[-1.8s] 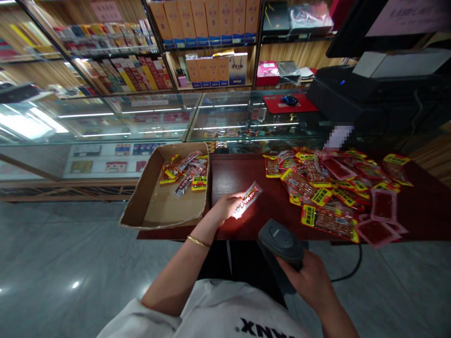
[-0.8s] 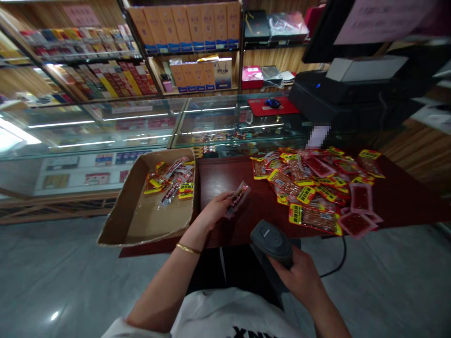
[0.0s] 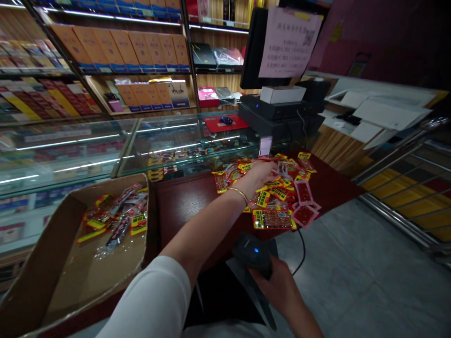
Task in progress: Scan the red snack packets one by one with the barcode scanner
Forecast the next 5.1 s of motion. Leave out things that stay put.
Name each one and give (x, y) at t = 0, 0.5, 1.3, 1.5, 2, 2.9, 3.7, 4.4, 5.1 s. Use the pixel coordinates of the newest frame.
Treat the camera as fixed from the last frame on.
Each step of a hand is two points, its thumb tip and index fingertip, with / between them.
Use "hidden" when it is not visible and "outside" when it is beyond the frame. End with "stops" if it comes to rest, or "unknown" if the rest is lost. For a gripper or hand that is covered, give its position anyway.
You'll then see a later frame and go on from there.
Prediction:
handheld barcode scanner: (253, 255) (242, 252) (238, 255) (240, 253) (241, 261) (243, 254) (242, 254) (229, 255) (239, 250)
small clear red snack packet: hidden hidden (115, 221) (180, 223) (200, 224) (224, 196) hidden hidden hidden
left hand: (279, 169)/(279, 166) (118, 239)/(121, 231) (117, 240)/(127, 226) (174, 235)/(179, 217) (195, 231)/(198, 218) (219, 205)/(222, 195) (222, 190)/(224, 182) (140, 213)/(138, 196) (105, 239)/(102, 225)
right hand: (251, 265)/(248, 261) (239, 264)/(238, 259) (234, 269)/(236, 261) (234, 269)/(234, 259) (238, 274)/(236, 267) (241, 266)/(238, 257) (244, 267)/(239, 258) (226, 271)/(227, 262) (236, 266)/(238, 259)

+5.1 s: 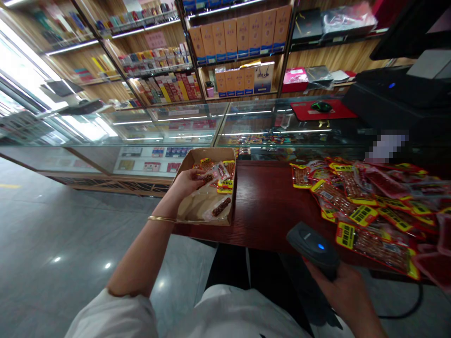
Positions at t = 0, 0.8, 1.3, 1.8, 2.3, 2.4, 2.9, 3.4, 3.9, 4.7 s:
handheld barcode scanner: (313, 248) (325, 258) (309, 266) (309, 257) (335, 261) (336, 259) (319, 250) (303, 247) (312, 251) (326, 258)
small clear red snack packet: (203, 176) (258, 205) (258, 211) (268, 205) (442, 180) (446, 175) hidden hidden hidden hidden
small clear red snack packet: (220, 207) (220, 207) (220, 207) (220, 207) (220, 207) (220, 207) (220, 207) (222, 203) (222, 189) (261, 216)
left hand: (209, 185)/(206, 175) (258, 199)/(265, 205) (264, 204)/(264, 209) (273, 205)/(274, 201) (435, 178)/(439, 170) (448, 167)/(447, 161) (249, 182)/(247, 178) (221, 216)/(220, 205) (225, 193)/(230, 186) (264, 221)/(268, 207)
right hand: (307, 260)/(308, 256) (318, 271)/(314, 265) (310, 280)/(305, 269) (311, 270)/(305, 256) (333, 272)/(327, 263) (334, 272)/(327, 264) (317, 262)/(312, 253) (297, 258)/(295, 249) (307, 263)/(306, 258) (320, 269)/(317, 263)

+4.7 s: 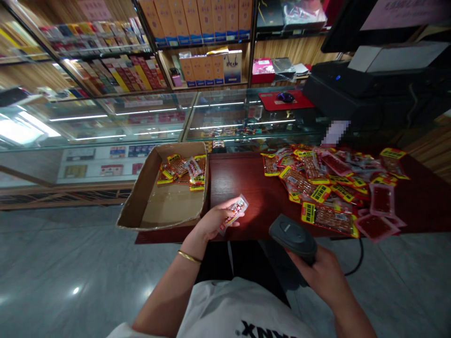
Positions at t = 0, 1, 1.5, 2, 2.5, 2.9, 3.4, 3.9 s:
handheld barcode scanner: (293, 238) (300, 237) (302, 237) (285, 224) (284, 235) (292, 227) (284, 231) (285, 229)
small clear red snack packet: (235, 210) (320, 169) hidden hidden hidden hidden hidden hidden
small clear red snack packet: (193, 168) (193, 168) (193, 168) (193, 168) (189, 168) (236, 199) (235, 208) (234, 209)
left hand: (238, 215)/(242, 199) (317, 169)/(321, 160) (335, 152)/(337, 149) (176, 190)/(177, 187) (191, 172)/(195, 168) (232, 217)/(242, 210) (231, 222)/(235, 206) (231, 221)/(230, 203)
right hand: (289, 249)/(286, 244) (298, 247)/(294, 239) (297, 244)/(292, 239) (280, 236)/(279, 229) (280, 247)/(280, 243) (285, 240)/(284, 232) (281, 243)/(279, 237) (281, 241)/(279, 235)

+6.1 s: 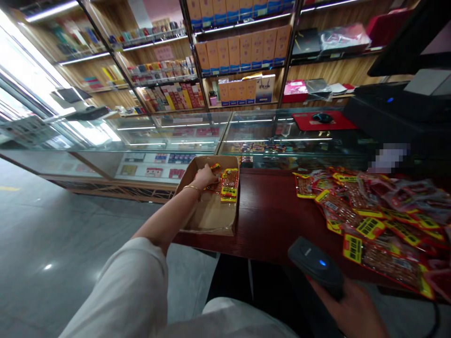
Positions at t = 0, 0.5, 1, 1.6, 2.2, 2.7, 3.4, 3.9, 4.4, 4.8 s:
handheld barcode scanner: (316, 265) (321, 265) (321, 266) (310, 259) (316, 259) (318, 258) (348, 273) (329, 258) (304, 258) (313, 264)
yellow-edged red snack packet: (213, 173) (215, 166) (279, 211) (269, 207) (268, 205) (271, 203) outside hidden hidden hidden
left hand: (217, 180)/(208, 169) (219, 167)/(218, 166) (276, 215)/(270, 207) (263, 210)/(258, 207) (261, 209)/(257, 206) (265, 204)/(264, 201) (435, 174)/(433, 167) (219, 186)/(216, 183) (232, 186)/(225, 182) (219, 182)/(217, 178)
right hand: (312, 278)/(309, 270) (317, 278)/(314, 271) (320, 277)/(312, 266) (307, 272)/(303, 262) (312, 270)/(308, 261) (317, 271)/(312, 263) (341, 279)/(334, 274) (320, 266)/(318, 266) (299, 269)/(296, 263) (307, 276)/(304, 269)

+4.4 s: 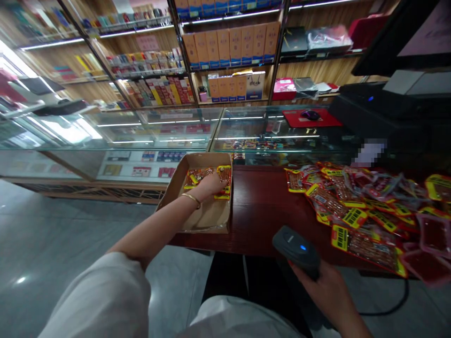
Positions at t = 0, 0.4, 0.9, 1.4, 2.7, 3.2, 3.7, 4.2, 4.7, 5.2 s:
handheld barcode scanner: (297, 251) (305, 256) (311, 256) (313, 249) (320, 257) (322, 259) (317, 257) (338, 275) (344, 280) (342, 274)
yellow-edged red snack packet: (222, 180) (218, 176) (240, 203) (259, 225) (270, 218) (267, 216) (262, 222) (396, 225) (415, 249) (392, 244)
left hand: (226, 184)/(218, 181) (212, 180)/(210, 177) (227, 216)/(238, 213) (245, 246)/(258, 243) (264, 227)/(270, 213) (261, 225)/(264, 208) (269, 223)/(266, 208) (378, 220)/(398, 218) (402, 254)/(395, 247) (306, 203)/(307, 199)
right hand: (292, 262)/(289, 257) (300, 268)/(297, 261) (306, 267)/(304, 262) (305, 262)/(305, 272) (315, 270)/(310, 261) (317, 271)/(312, 266) (320, 271)/(314, 264) (336, 285)/(329, 276) (345, 295)/(335, 284) (332, 281)/(326, 279)

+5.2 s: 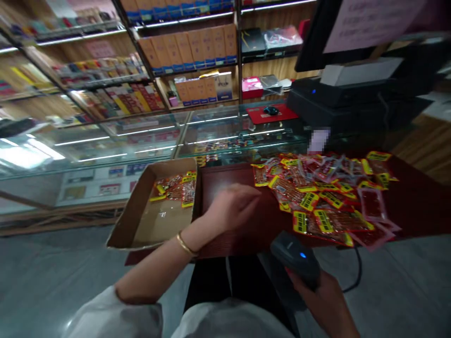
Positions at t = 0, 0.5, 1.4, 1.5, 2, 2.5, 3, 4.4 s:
handheld barcode scanner: (296, 258) (267, 244) (272, 256) (273, 257) (268, 257) (278, 255) (291, 261) (270, 248)
yellow-edged red snack packet: (189, 190) (190, 188) (231, 214) (229, 216) (226, 220) (266, 189) (336, 159) hidden
left hand: (253, 199)/(257, 195) (193, 198)/(184, 186) (232, 218)/(237, 208) (230, 219)/(236, 209) (229, 219)/(233, 211) (259, 196)/(264, 182) (324, 160)/(334, 157) (180, 177)/(180, 170)
right hand: (287, 267)/(285, 266) (263, 257)/(263, 255) (271, 268)/(269, 261) (271, 270)/(269, 264) (268, 270)/(265, 262) (280, 269)/(274, 258) (292, 275)/(285, 265) (268, 260)/(264, 248)

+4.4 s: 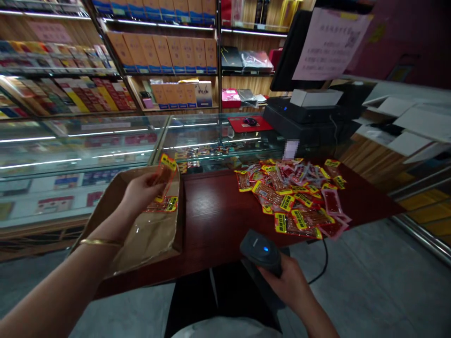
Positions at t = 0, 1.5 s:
yellow-edged red snack packet: (163, 175) (227, 217)
left hand: (165, 186)/(164, 177) (221, 218)/(222, 211)
right hand: (260, 263)/(255, 252) (266, 266)/(263, 261)

